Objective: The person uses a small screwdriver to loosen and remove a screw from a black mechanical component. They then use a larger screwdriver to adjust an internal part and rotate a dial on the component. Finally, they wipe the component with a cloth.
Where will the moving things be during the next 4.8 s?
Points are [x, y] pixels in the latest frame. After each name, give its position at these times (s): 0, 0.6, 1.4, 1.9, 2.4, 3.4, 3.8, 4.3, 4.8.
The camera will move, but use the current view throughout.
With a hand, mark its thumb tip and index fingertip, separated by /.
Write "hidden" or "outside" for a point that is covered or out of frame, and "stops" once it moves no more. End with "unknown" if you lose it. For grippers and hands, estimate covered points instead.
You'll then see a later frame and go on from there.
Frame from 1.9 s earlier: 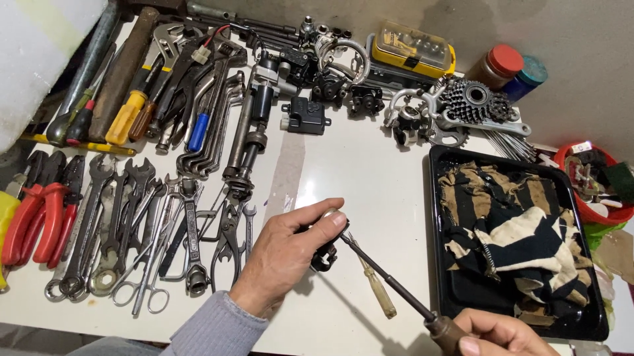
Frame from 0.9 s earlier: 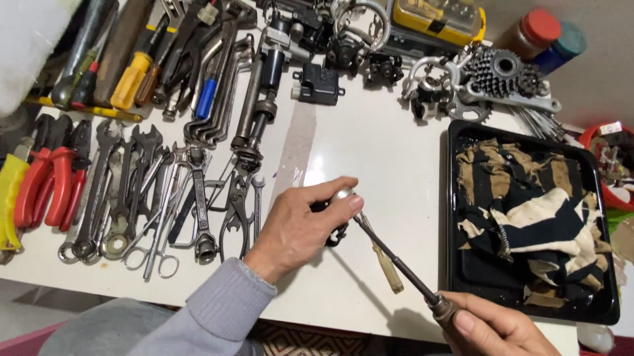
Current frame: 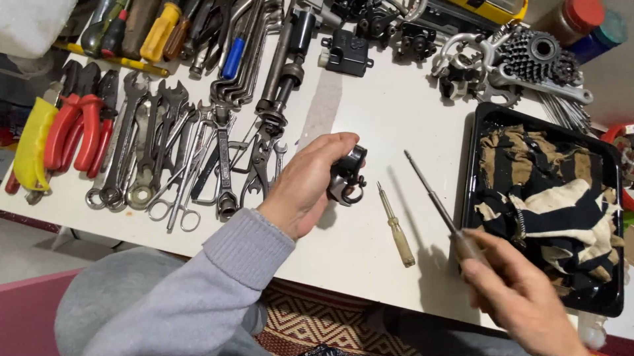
black and silver gear shifter: [347, 175] [383, 193] [414, 227] [411, 229] [411, 230] [418, 254] [423, 255] [423, 257] [417, 244]
large wooden-handled screwdriver: [451, 227] [426, 215] [463, 220] stops
left hand: [349, 139]/[359, 142] [385, 187]/[384, 163] [412, 209]/[426, 208] [413, 209]/[419, 218] [400, 197]/[411, 224] [413, 220]/[417, 255] [423, 221]/[417, 266] [427, 224]/[426, 264] [420, 215]/[413, 253]
right hand: [469, 265]/[462, 234] [423, 245]/[444, 214] [404, 251]/[421, 201] [423, 248]/[419, 206] [420, 257]/[422, 209] [427, 263]/[420, 227] [446, 270]/[425, 233] [443, 270]/[426, 233] [442, 266]/[445, 226]

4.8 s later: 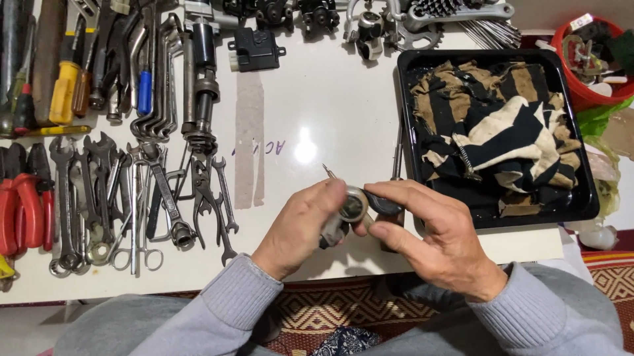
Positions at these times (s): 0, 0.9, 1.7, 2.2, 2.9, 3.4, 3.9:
black and silver gear shifter: [350, 212] [356, 213] [340, 203] [325, 196] [343, 208] stops
left hand: [341, 184]/[357, 220] [348, 191]/[375, 182] [323, 173]/[355, 181] [299, 169]/[335, 175] [320, 183]/[349, 186] [325, 180]/[356, 187] [326, 182]/[351, 191]
right hand: [375, 226]/[368, 187] [378, 217]/[379, 190] [366, 229]/[374, 236] [354, 251]/[368, 232] [352, 241]/[348, 179] [365, 235]/[355, 182] [357, 233]/[354, 192]

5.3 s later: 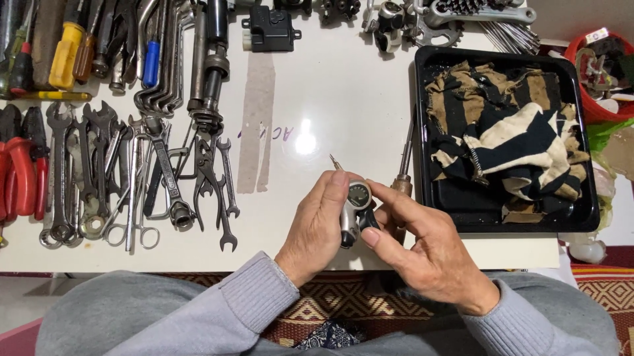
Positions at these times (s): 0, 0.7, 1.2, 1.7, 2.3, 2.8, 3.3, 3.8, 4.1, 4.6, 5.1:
black and silver gear shifter: [357, 203] [359, 204] [361, 209] [368, 216] [371, 220] [375, 224] [374, 217] [367, 210] [359, 202] stops
left hand: [339, 176]/[365, 188] [342, 170]/[377, 187] [350, 180]/[373, 203] [361, 182]/[382, 233] [363, 184]/[384, 238] [370, 189]/[391, 226] [366, 181]/[382, 223] [358, 174]/[379, 232] [348, 166]/[374, 211] [349, 166]/[365, 206] [352, 168]/[376, 212]
right hand: [368, 234]/[361, 180] [381, 224]/[369, 182] [379, 227]/[364, 184] [386, 228]/[369, 196] [386, 243]/[376, 195] [384, 242]/[373, 198] [384, 233]/[387, 192] [400, 215]/[390, 198] [384, 224]/[388, 206] [375, 229]/[387, 215] [392, 217]/[394, 201]

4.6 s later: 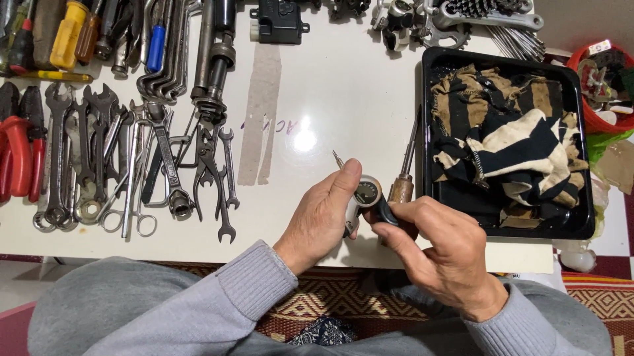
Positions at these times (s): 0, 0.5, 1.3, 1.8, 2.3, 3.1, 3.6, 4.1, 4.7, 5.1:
left hand: [354, 163]/[368, 203] [358, 164]/[379, 210] [392, 216]/[386, 185] [356, 163]/[386, 180] [353, 164]/[388, 187] [361, 167]/[398, 195] [363, 168]/[391, 209] [357, 160]/[394, 193] [353, 160]/[391, 186] [356, 159]/[392, 185]
right hand: [378, 227]/[391, 213] [395, 215]/[398, 200] [406, 215]/[405, 193] [389, 229]/[392, 200] [378, 227]/[384, 189] [393, 213]/[381, 185] [393, 218]/[382, 189] [383, 234]/[393, 174] [382, 243]/[384, 180] [389, 241]/[396, 174]

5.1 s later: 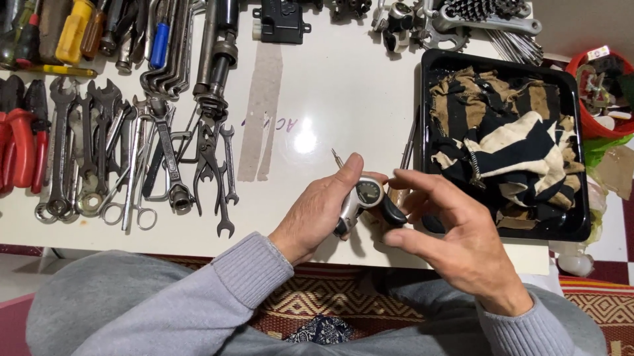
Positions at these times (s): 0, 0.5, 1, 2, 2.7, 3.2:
black and silver gear shifter: [365, 198] [357, 191] [308, 151] [301, 94] [323, 80] [321, 86]
black and cream cloth: [516, 154] [516, 154] [516, 154] [543, 140] [320, 221] [449, 86]
left hand: [356, 155]/[392, 182] [349, 149]/[386, 183] [280, 116]/[330, 132] [268, 34]/[323, 64] [287, 17]/[342, 57] [287, 26]/[340, 64]
right hand: [387, 237]/[395, 171] [419, 192]/[415, 156] [393, 211]/[391, 192] [560, 156]/[568, 131] [337, 242]/[320, 225] [485, 112]/[482, 57]

